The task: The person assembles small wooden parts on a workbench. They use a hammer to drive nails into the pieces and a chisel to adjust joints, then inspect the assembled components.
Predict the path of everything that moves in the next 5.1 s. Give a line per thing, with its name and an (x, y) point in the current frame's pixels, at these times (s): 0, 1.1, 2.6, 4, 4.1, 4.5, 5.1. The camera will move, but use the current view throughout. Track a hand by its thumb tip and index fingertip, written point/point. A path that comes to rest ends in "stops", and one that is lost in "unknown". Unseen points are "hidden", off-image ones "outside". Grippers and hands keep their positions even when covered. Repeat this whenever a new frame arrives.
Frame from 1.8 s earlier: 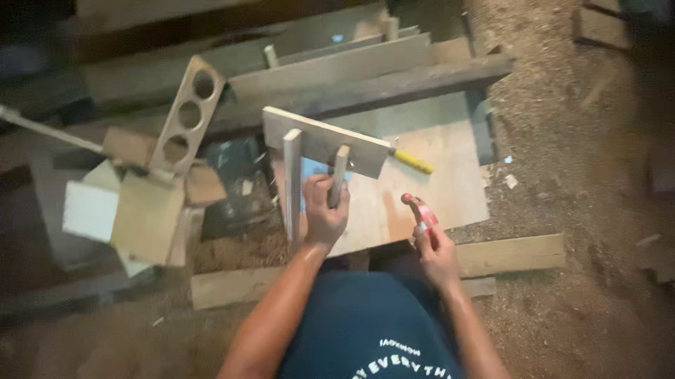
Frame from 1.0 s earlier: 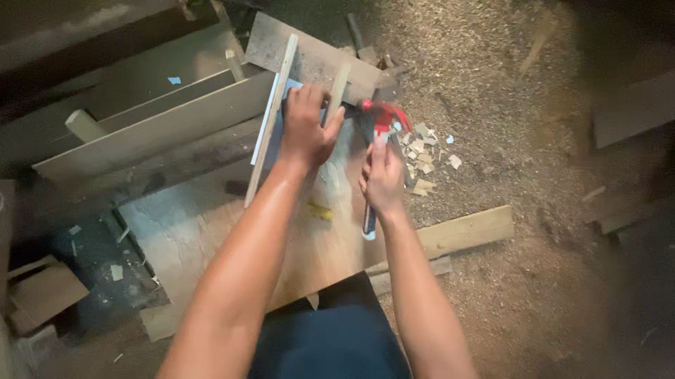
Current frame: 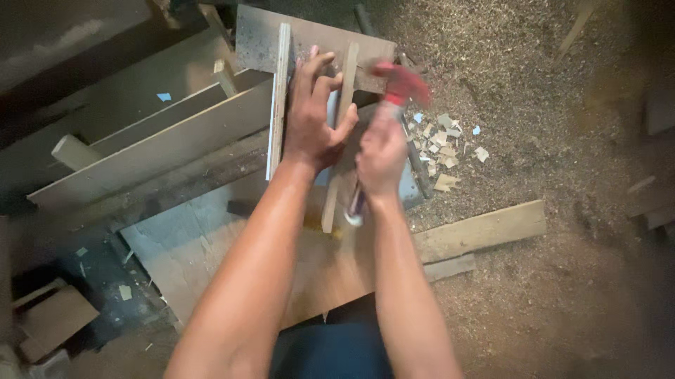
red claw hammer: (383, 124) (411, 154) (393, 130) (438, 212) (432, 218) (395, 237) (315, 295)
plywood assembly with two sticks: (312, 105) (332, 116) (314, 114) (326, 138) (309, 155) (266, 219) (233, 239)
left hand: (349, 107)/(339, 80) (375, 135)/(374, 100) (365, 97)/(339, 51) (315, 118)/(320, 108) (288, 132)/(303, 125) (239, 188)/(255, 197) (195, 217)/(211, 222)
right hand: (384, 112)/(371, 129) (410, 145)/(398, 160) (386, 110)/(381, 118) (435, 199)/(426, 215) (426, 206)/(419, 221) (379, 237)/(381, 226) (287, 285)/(293, 281)

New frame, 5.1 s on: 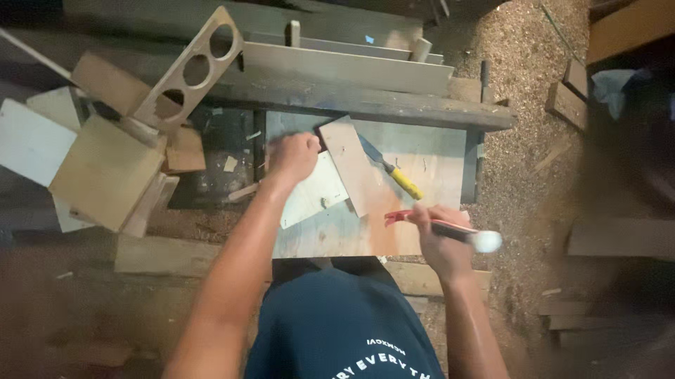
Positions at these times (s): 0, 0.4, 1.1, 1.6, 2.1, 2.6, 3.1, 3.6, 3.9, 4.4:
red claw hammer: (436, 225) (388, 154) (342, 113) (339, 110) (337, 106) (341, 123) (361, 179) (357, 158) (362, 172) (391, 188)
plywood assembly with two sticks: (325, 181) (313, 175) (314, 178) (315, 179) (314, 179) (314, 180) (313, 181) (309, 175) (314, 185) (316, 187)
small metal nail: (343, 151) hidden hidden hidden hidden hidden hidden hidden (335, 140) (361, 147)
left hand: (312, 145)/(313, 159) (320, 152)/(313, 153) (326, 153)/(318, 154) (328, 155)/(321, 154) (326, 151)/(319, 153) (330, 137)/(320, 149) (328, 134)/(320, 151) (325, 114)/(322, 129) (327, 123)/(321, 136) (324, 124)/(316, 139)
right hand: (414, 211)/(411, 214) (370, 135)/(377, 162) (317, 92)/(332, 117) (317, 93)/(328, 114) (312, 95)/(331, 116) (315, 97)/(328, 116) (356, 171)/(359, 184) (352, 143)/(351, 162) (352, 166)/(367, 185) (395, 205)/(400, 219)

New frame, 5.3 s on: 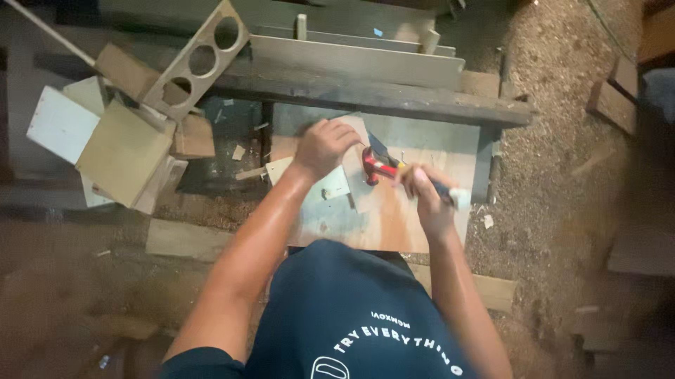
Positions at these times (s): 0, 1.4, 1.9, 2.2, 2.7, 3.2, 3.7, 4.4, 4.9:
red claw hammer: (404, 176) (452, 189) (474, 188) (552, 156) (439, 167) (409, 143) (406, 136) stops
small metal nail: (364, 151) (418, 163) (387, 139) (370, 126) (382, 99) (381, 104) stops
left hand: (350, 147)/(355, 143) (407, 160)/(410, 161) (379, 138)/(384, 144) (359, 129)/(364, 136) (372, 101)/(374, 103) (376, 103)/(373, 110) stops
right hand: (416, 170)/(405, 185) (443, 171)/(443, 161) (467, 166)/(492, 162) (600, 223)/(621, 226) (426, 194)/(421, 205) (409, 162)/(401, 178) (408, 158)/(403, 174) (409, 160)/(405, 174) (411, 158)/(410, 175)

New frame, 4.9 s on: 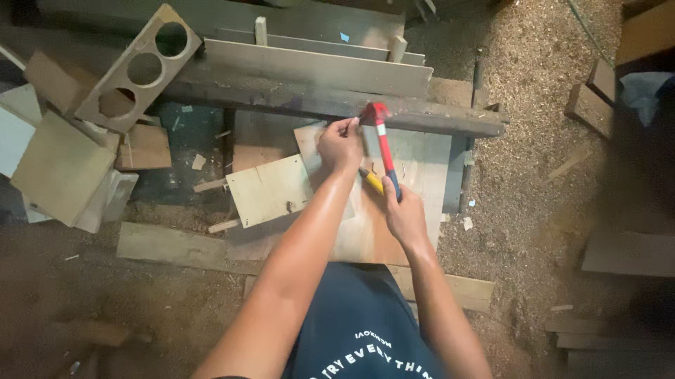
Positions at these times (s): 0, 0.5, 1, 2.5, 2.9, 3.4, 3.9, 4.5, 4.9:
red claw hammer: (386, 154) (397, 152) (393, 152) (390, 153) (393, 152) (446, 134) (461, 129) (460, 143) (447, 139)
small metal nail: (362, 117) (364, 114) (363, 116) (362, 117) (365, 114) (396, 147) (401, 157) (406, 168) (376, 134)
left hand: (354, 120)/(351, 122) (353, 120)/(350, 122) (356, 119)/(352, 122) (354, 119)/(350, 120) (354, 120)/(351, 122) (381, 141)/(382, 137) (385, 150)/(390, 140) (397, 171)/(402, 166) (372, 137)/(373, 134)
right hand: (388, 178)/(389, 194) (390, 177)/(394, 199) (390, 178)/(393, 202) (387, 179)/(394, 204) (387, 178)/(394, 205) (409, 167)/(407, 165) (408, 169)/(405, 169) (407, 176)/(406, 175) (417, 174)/(412, 178)

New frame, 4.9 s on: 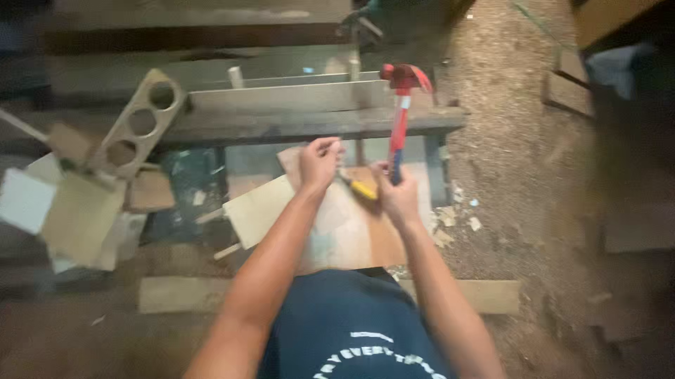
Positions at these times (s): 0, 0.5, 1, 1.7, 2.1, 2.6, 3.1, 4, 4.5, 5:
red claw hammer: (400, 128) (329, 153) (317, 148) (311, 147) (307, 148) (308, 147) (304, 148) (302, 146) (304, 144) (302, 149)
small metal nail: (343, 139) (339, 122) (335, 124) (332, 125) stops
left hand: (339, 142)/(340, 140) (333, 127)/(330, 133) (329, 127)/(335, 132) (328, 129)/(334, 133) stops
right hand: (380, 165)/(378, 170) (376, 176)/(376, 203) (368, 165)/(377, 188) (367, 167)/(377, 190) (368, 169)/(376, 190) (368, 169)/(376, 192) stops

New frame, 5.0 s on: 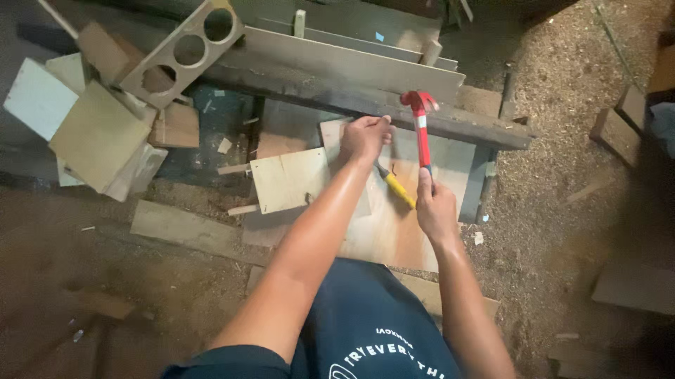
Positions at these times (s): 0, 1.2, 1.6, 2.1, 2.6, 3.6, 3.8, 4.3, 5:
red claw hammer: (424, 147) (440, 206) (388, 261) (375, 271) (326, 286) stops
plywood assembly with two sticks: (308, 177) (308, 177) (314, 195) (309, 200) (302, 210) (261, 254) (268, 252) (280, 265) (329, 287)
small metal nail: (391, 116) hidden (282, 159) (289, 165) (297, 171) (268, 216) (259, 231) (270, 240) (314, 238)
left hand: (386, 118)/(387, 126) (356, 133)/(356, 132) (279, 167)/(273, 159) (300, 166)/(294, 161) (291, 177)/(286, 173) (233, 234)/(225, 231) (251, 239)/(238, 240) (280, 234)/(264, 238) (284, 251)/(308, 205)
right hand: (421, 170)/(419, 197) (429, 203)/(416, 221) (393, 238)/(397, 239) (398, 256)/(408, 255) (341, 213)/(359, 186) (296, 244)/(266, 204) (293, 237)/(274, 195) (271, 249)/(266, 242) (316, 245)/(323, 251)

